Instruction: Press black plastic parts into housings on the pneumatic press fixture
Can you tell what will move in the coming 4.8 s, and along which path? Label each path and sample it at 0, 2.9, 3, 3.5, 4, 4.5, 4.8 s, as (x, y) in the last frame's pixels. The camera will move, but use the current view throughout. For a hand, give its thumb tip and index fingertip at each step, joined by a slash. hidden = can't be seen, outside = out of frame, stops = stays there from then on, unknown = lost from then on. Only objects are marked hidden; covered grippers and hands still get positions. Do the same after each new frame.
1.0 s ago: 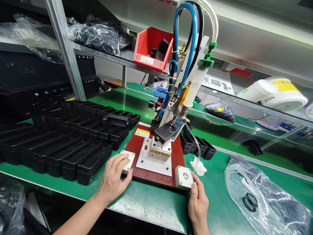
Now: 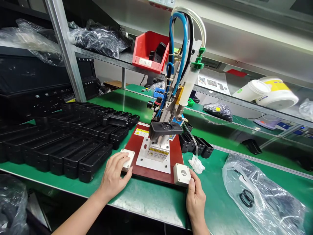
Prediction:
black plastic cover piece: hidden hidden hidden (174, 220) (166, 215) (178, 136) (169, 123)
left hand: (129, 166)/(130, 159) (132, 177)/(134, 174) (141, 190)/(144, 185) (157, 201)/(164, 200) (159, 216)/(158, 206) (173, 148)/(169, 129) (167, 122)/(164, 114)

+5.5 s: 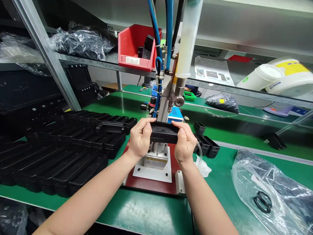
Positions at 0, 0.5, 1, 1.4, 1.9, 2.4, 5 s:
black ribbed plastic housing: (164, 136) (164, 137) (164, 136) (166, 158) (164, 183) (214, 206) hidden
black plastic cover piece: (164, 129) (164, 129) (164, 128) (166, 148) (164, 171) (212, 195) hidden
left hand: (149, 123)/(156, 120) (149, 125)/(156, 123) (152, 124)/(156, 123) (149, 143)/(155, 136) (150, 170)/(151, 159) outside/(209, 205) outside
right hand: (182, 129)/(172, 124) (181, 126)/(170, 123) (181, 123)/(169, 125) (191, 137)/(173, 137) (187, 189)/(198, 165) (208, 214)/(223, 184) unknown

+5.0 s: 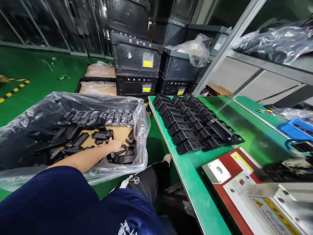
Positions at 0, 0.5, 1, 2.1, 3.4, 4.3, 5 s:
second black ribbed plastic housing: (119, 150) (129, 136) (199, 186) outside outside outside outside
left hand: (126, 145)/(123, 144) (134, 127)/(136, 128) (205, 160)/(202, 159) (241, 223)/(236, 202) outside/(228, 215) outside outside

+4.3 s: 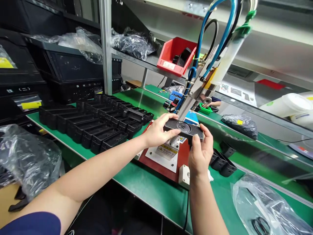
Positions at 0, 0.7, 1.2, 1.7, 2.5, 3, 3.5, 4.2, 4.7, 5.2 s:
black rubber ring: hidden hidden hidden hidden hidden (256, 221) (248, 210) (234, 200) hidden hidden
left hand: (178, 131)/(179, 119) (177, 117)/(179, 119) (173, 121)/(177, 121) (164, 126)/(166, 118) (141, 157)/(146, 150) stops
right hand: (194, 136)/(200, 126) (194, 124)/(188, 122) (192, 129)/(187, 125) (203, 142)/(201, 134) (256, 208)/(255, 203) (251, 219)/(249, 217) (249, 213)/(246, 207) (234, 204)/(228, 196) (233, 177)/(228, 167) (195, 144)/(185, 138)

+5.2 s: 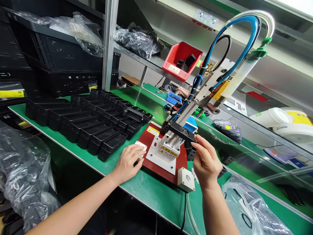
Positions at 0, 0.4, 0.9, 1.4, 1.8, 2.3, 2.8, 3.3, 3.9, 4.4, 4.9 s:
black rubber ring: hidden hidden hidden (231, 209) (222, 185) (215, 194) (214, 192) (213, 197) (216, 196) (221, 195) (221, 195)
right hand: (199, 150)/(190, 144) (196, 146)/(188, 142) (214, 159)/(211, 156) (234, 208)/(230, 198) (225, 184)/(222, 173) (219, 188)/(216, 183) (212, 193)/(210, 190) (218, 196)/(214, 189) (204, 189)/(198, 176) (202, 181)/(198, 175) (204, 184)/(198, 173)

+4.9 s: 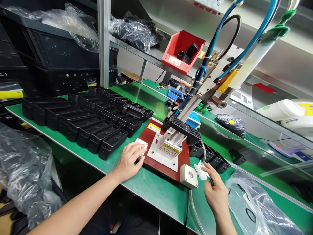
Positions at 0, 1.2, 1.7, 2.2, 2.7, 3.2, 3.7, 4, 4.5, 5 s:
black rubber ring: (211, 182) (192, 158) (205, 138) (185, 124) hidden hidden hidden hidden hidden hidden
right hand: (208, 180)/(201, 169) (195, 158)/(193, 155) (207, 136)/(206, 132) (188, 128)/(184, 123) (177, 134)/(181, 124) (183, 143)/(188, 131) (190, 184)/(192, 175) (192, 178)/(192, 174) (212, 188)/(210, 187) (204, 185)/(201, 185)

